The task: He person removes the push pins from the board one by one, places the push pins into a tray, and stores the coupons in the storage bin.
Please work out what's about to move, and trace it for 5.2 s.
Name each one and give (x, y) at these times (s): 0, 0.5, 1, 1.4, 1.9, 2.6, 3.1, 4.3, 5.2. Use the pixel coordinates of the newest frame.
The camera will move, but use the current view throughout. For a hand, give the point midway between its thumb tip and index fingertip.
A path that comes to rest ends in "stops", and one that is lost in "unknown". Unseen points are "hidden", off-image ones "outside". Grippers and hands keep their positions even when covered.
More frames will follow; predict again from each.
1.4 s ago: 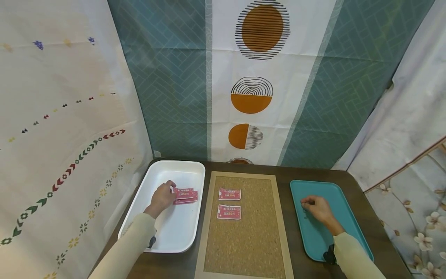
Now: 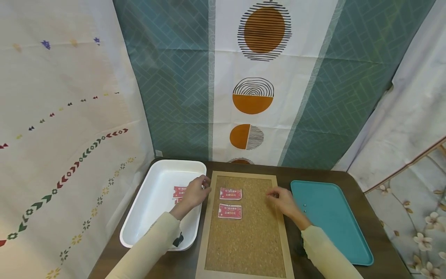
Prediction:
pink coupon: (230, 212) (230, 212) (230, 212) (230, 212) (230, 212) (230, 212) (231, 212) (231, 209) (226, 202)
small metal push pin: (230, 206) (230, 206) (230, 206) (230, 206) (230, 206) (231, 207) (231, 206) (236, 199) (253, 197)
left hand: (208, 185) (218, 191) (223, 200) (224, 204) (221, 207) (223, 207) (223, 207) (223, 202) (220, 195)
right hand: (266, 196) (253, 197) (238, 200) (230, 203) (228, 206) (228, 206) (228, 206) (234, 199) (252, 197)

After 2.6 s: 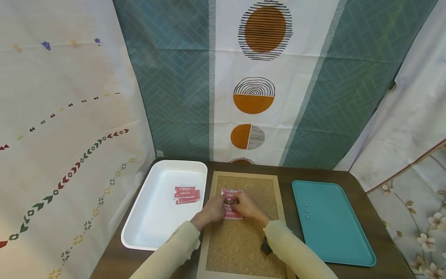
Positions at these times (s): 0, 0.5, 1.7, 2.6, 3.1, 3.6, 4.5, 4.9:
pink coupon: (232, 212) (232, 212) (232, 209) (227, 202) (221, 197) (216, 194) (205, 191) (200, 190)
small metal push pin: (232, 207) (232, 206) (237, 199) (254, 197) (265, 197) (270, 197) (282, 196) (288, 197)
left hand: (224, 207) (224, 207) (224, 202) (221, 195) (213, 191) (209, 189) (196, 187) (190, 185)
right hand: (229, 206) (229, 206) (235, 199) (253, 197) (263, 197) (268, 197) (280, 196) (286, 197)

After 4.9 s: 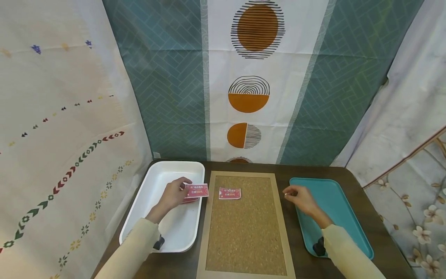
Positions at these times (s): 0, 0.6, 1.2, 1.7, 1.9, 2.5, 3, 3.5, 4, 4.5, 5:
pink coupon: (197, 191) (187, 192) (186, 195) stops
small metal push pin: (285, 195) (295, 196) (301, 200) (304, 205) stops
left hand: (187, 186) (177, 187) (176, 191) (176, 191) (175, 192) (175, 193) (182, 187) (193, 182) (201, 179) (205, 180) (213, 181)
right hand: (283, 195) (294, 195) (299, 199) (302, 204) (302, 206) (302, 203) (289, 199) (276, 197) (263, 194) (253, 193) (245, 191)

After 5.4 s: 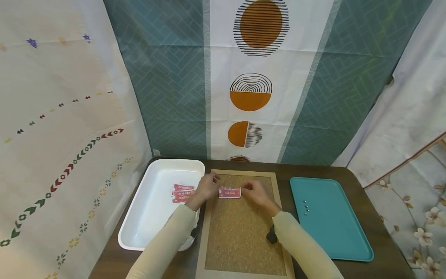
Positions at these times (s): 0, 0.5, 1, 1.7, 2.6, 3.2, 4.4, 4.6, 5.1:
right hand: (239, 189) (232, 188) (229, 188) stops

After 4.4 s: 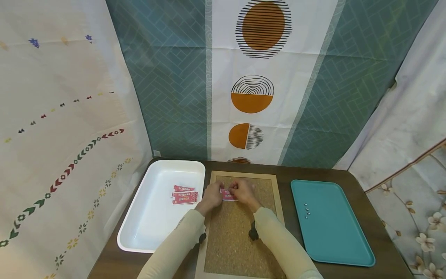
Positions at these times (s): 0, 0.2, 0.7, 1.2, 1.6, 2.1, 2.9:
pink coupon: (230, 195) (230, 195) (230, 195) (230, 195) (231, 194) (231, 192) (225, 183)
small metal push pin: (230, 191) (230, 191) (230, 190) (231, 190) (236, 188) (241, 187) (251, 188)
left hand: (221, 191) (221, 191) (220, 191) (220, 191) (222, 189) (222, 187) (215, 178)
right hand: (227, 189) (227, 190) (227, 190) (229, 190) (234, 189) (238, 188) (249, 189)

